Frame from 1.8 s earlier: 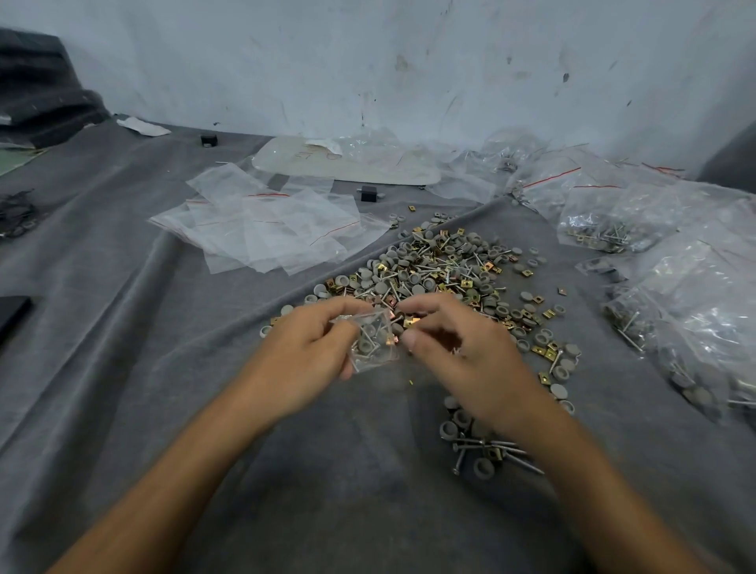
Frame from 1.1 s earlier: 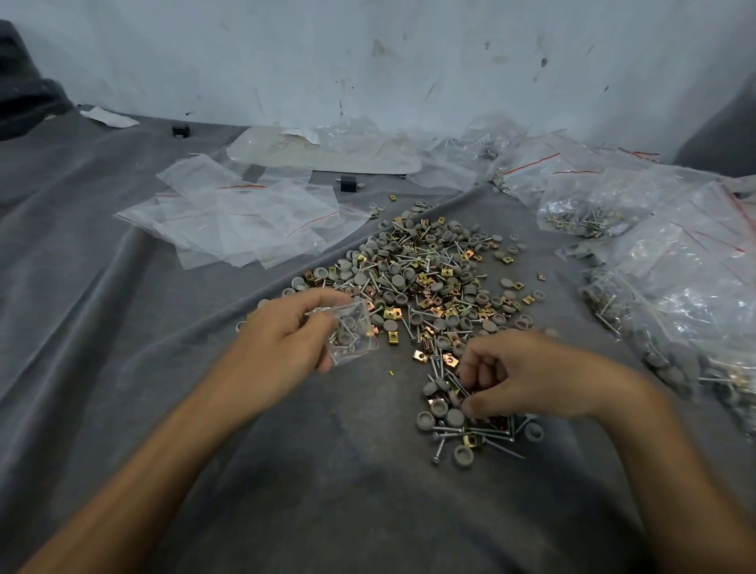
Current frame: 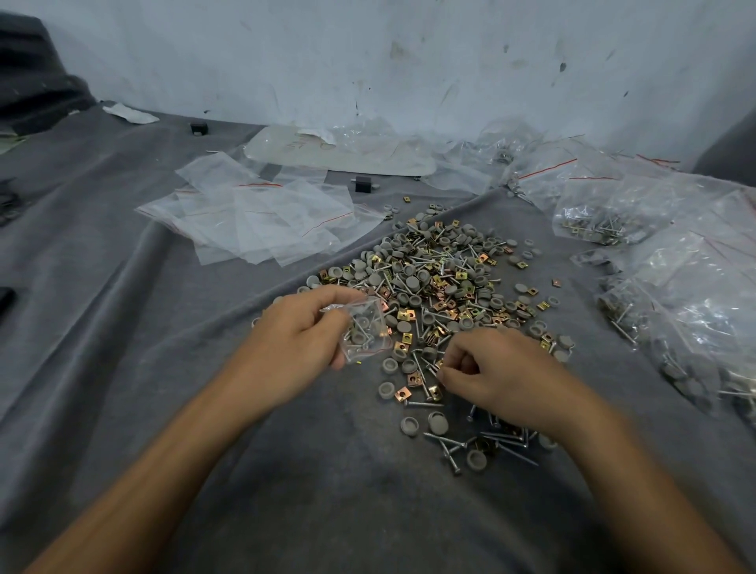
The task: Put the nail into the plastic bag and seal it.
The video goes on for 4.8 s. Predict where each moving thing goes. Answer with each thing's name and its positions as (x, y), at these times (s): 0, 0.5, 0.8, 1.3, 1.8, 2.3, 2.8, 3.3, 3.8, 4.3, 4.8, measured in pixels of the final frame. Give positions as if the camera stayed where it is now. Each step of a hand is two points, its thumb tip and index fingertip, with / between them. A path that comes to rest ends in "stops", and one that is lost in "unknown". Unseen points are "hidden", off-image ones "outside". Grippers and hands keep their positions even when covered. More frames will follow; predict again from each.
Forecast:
clear zip bag with hardware: (364, 329) (363, 328) (363, 329) (366, 332) (301, 290) (209, 267) (307, 294) (345, 316) (357, 329) (347, 310) (346, 311)
left hand: (342, 308)/(374, 301) (341, 310)/(371, 299) (340, 308)/(371, 298) (347, 315)/(380, 302) (280, 263)/(305, 248) (174, 237)/(183, 213) (283, 275)/(319, 269) (318, 298)/(352, 293) (341, 310)/(370, 304) (318, 295)/(345, 287) (318, 294)/(345, 287)
right hand: (434, 371)/(450, 377) (441, 358)/(451, 365) (446, 373)/(455, 378) (388, 356)/(389, 351) (408, 318)/(407, 305) (427, 309)/(420, 302) (404, 329)/(405, 321) (394, 346)/(403, 337) (416, 322)/(414, 321) (401, 332)/(394, 318) (387, 342)/(386, 325)

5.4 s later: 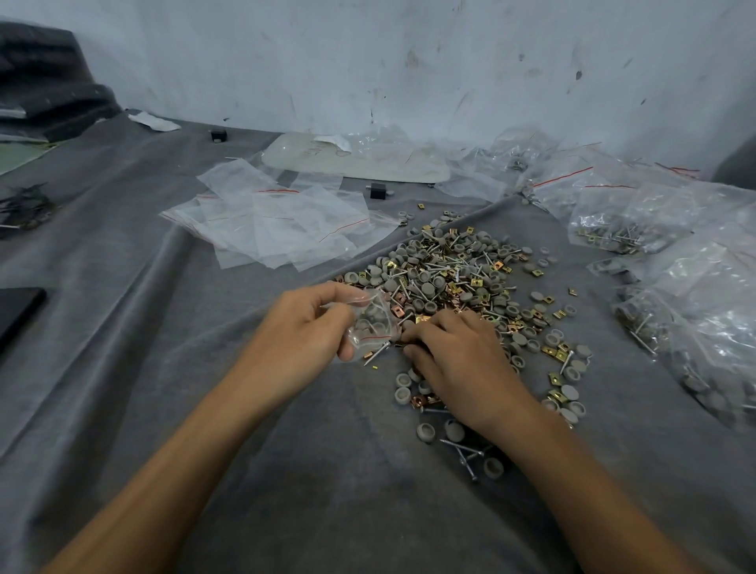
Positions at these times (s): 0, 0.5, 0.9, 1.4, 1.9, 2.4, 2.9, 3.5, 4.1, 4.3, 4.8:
clear zip bag with hardware: (370, 323) (379, 334) (380, 341) stops
left hand: (352, 306)/(375, 299) (359, 321)/(388, 309) (369, 327)/(398, 317) (370, 326)/(398, 317) (362, 323)/(393, 313) (358, 319)/(385, 305) (369, 328)/(394, 318) (362, 325)/(390, 315) stops
right hand: (406, 342)/(401, 331) (433, 316)/(426, 306) (397, 342)/(398, 348) (419, 326)/(423, 316) (446, 317)/(434, 307) (451, 370)/(455, 363) (430, 345)/(434, 338) (427, 371)/(433, 375) (437, 382)/(442, 373) (441, 357)/(427, 340) (453, 331)/(444, 329)

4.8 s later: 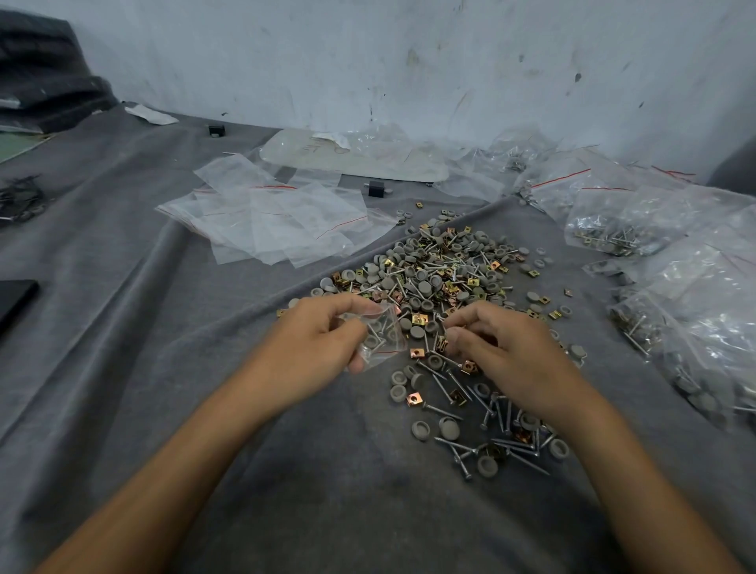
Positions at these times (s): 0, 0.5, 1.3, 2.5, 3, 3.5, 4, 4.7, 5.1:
clear zip bag with hardware: (380, 335) (386, 343) (413, 319) (408, 341) (423, 383) (419, 383) (409, 372) (394, 348) (394, 349)
left hand: (360, 322)/(388, 308) (372, 325)/(400, 316) (389, 374)/(407, 349) (387, 292)/(394, 291) (414, 327)/(416, 331) (412, 323)/(415, 327) (407, 318)/(412, 315) (376, 296)/(385, 296) (383, 303)/(386, 298)
right hand: (449, 330)/(441, 327) (414, 341)/(389, 322) (436, 294)/(445, 324) (440, 308)/(439, 311) (415, 339)/(420, 345) (414, 339)/(416, 345) (420, 333)/(423, 341) (441, 312)/(444, 316) (444, 310)/(445, 323)

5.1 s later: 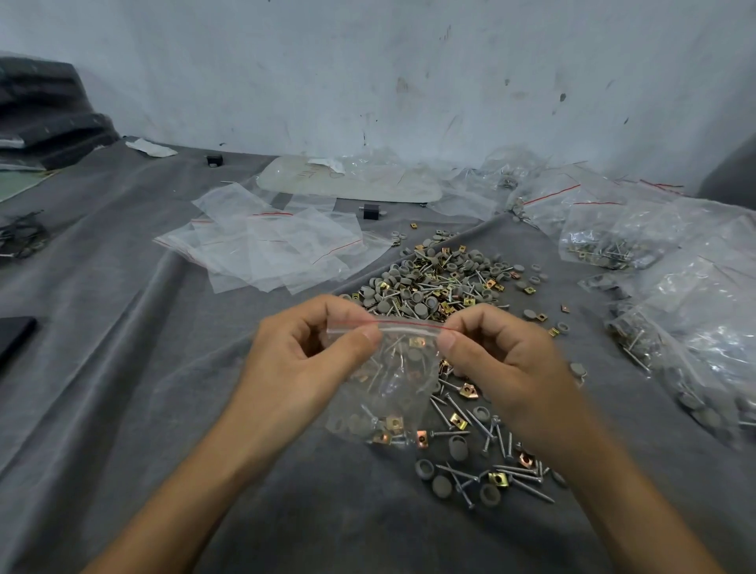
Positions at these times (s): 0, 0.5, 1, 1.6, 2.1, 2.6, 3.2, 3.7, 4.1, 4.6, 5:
clear zip bag with hardware: (386, 381) (382, 396) (381, 399) (394, 375) (457, 285) (697, 317) (724, 344) (659, 307) stops
clear zip bag: hidden hidden hidden hidden hidden hidden hidden (282, 252) (286, 253) (281, 274) (259, 261)
empty zip bag with red strip: hidden hidden hidden hidden hidden hidden hidden hidden hidden (289, 263) (283, 285)
left hand: (375, 332)/(378, 327) (410, 356)/(408, 346) (407, 356)/(408, 348) (371, 327)/(362, 324) (318, 289)/(326, 283) (329, 310)/(332, 324) (345, 341)/(354, 329) (294, 294)/(297, 279) (323, 275)/(290, 253) (268, 289)/(264, 294) (240, 261)/(206, 257)
right hand: (436, 337)/(438, 350) (420, 351)/(422, 362) (419, 354)/(415, 361) (456, 331)/(448, 340) (487, 300)/(478, 316) (696, 328)/(706, 315) outside (460, 344)/(452, 344) (451, 354)/(442, 349) (446, 356)/(438, 351) (431, 364)/(422, 369)

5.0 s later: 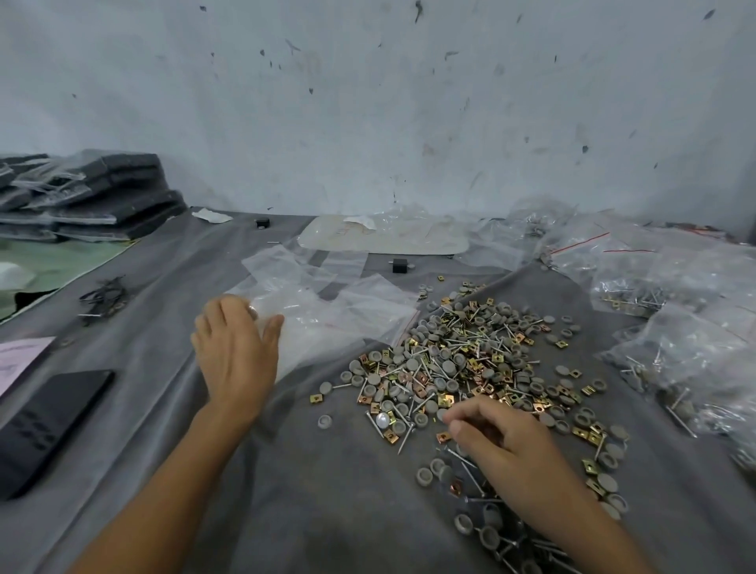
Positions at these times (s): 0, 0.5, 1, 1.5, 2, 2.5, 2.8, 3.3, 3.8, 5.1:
clear zip bag: (295, 322) (306, 274) (406, 372) (427, 384) (412, 391) (365, 397) (354, 396) (381, 417) (388, 419) (376, 414)
empty zip bag with red strip: (317, 341) (301, 370) (286, 350) stops
left hand: (280, 321)/(252, 319) (282, 260)/(304, 283) (353, 371)/(352, 384) (389, 389)/(331, 351) (415, 438)/(415, 409) (410, 431)/(434, 394) (364, 392)/(397, 386) (395, 432)/(408, 419) (409, 445)/(425, 422) (381, 409)/(408, 400)
right hand: (451, 422)/(442, 428) (438, 412)/(435, 404) (453, 401)/(451, 413) (444, 401)/(447, 416) (424, 415)/(413, 424) (423, 447)/(405, 422) (438, 432)/(410, 420) (417, 440)/(423, 432) (437, 423)/(439, 422) (496, 407)/(485, 387)

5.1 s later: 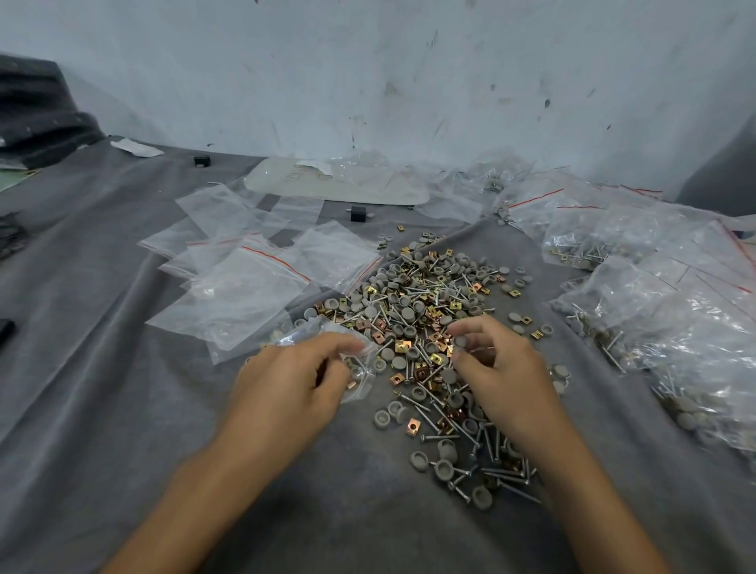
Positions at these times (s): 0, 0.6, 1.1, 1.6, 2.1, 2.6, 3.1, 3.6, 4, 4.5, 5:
clear zip bag: (334, 357) (364, 375) (356, 357) (356, 355) (356, 356) (360, 379) (368, 372) (363, 364) (363, 364) (367, 371) (367, 370)
left hand: (339, 354)/(367, 344) (360, 353)/(384, 344) (342, 341)/(368, 327) (335, 341)/(362, 327) (339, 345)/(370, 326) (361, 365)/(387, 349) (356, 360)/(381, 342) (347, 352)/(374, 324) (346, 354)/(375, 334) (351, 358)/(380, 342) (353, 358)/(381, 335)
right hand: (455, 350)/(446, 331) (398, 368)/(387, 348) (420, 355)/(418, 351) (392, 407)/(387, 395) (411, 375)/(396, 366) (396, 370)/(390, 356) (436, 360)/(411, 343) (398, 404)/(389, 395) (409, 380)/(416, 378) (414, 378)/(407, 372) (421, 380)/(425, 375)

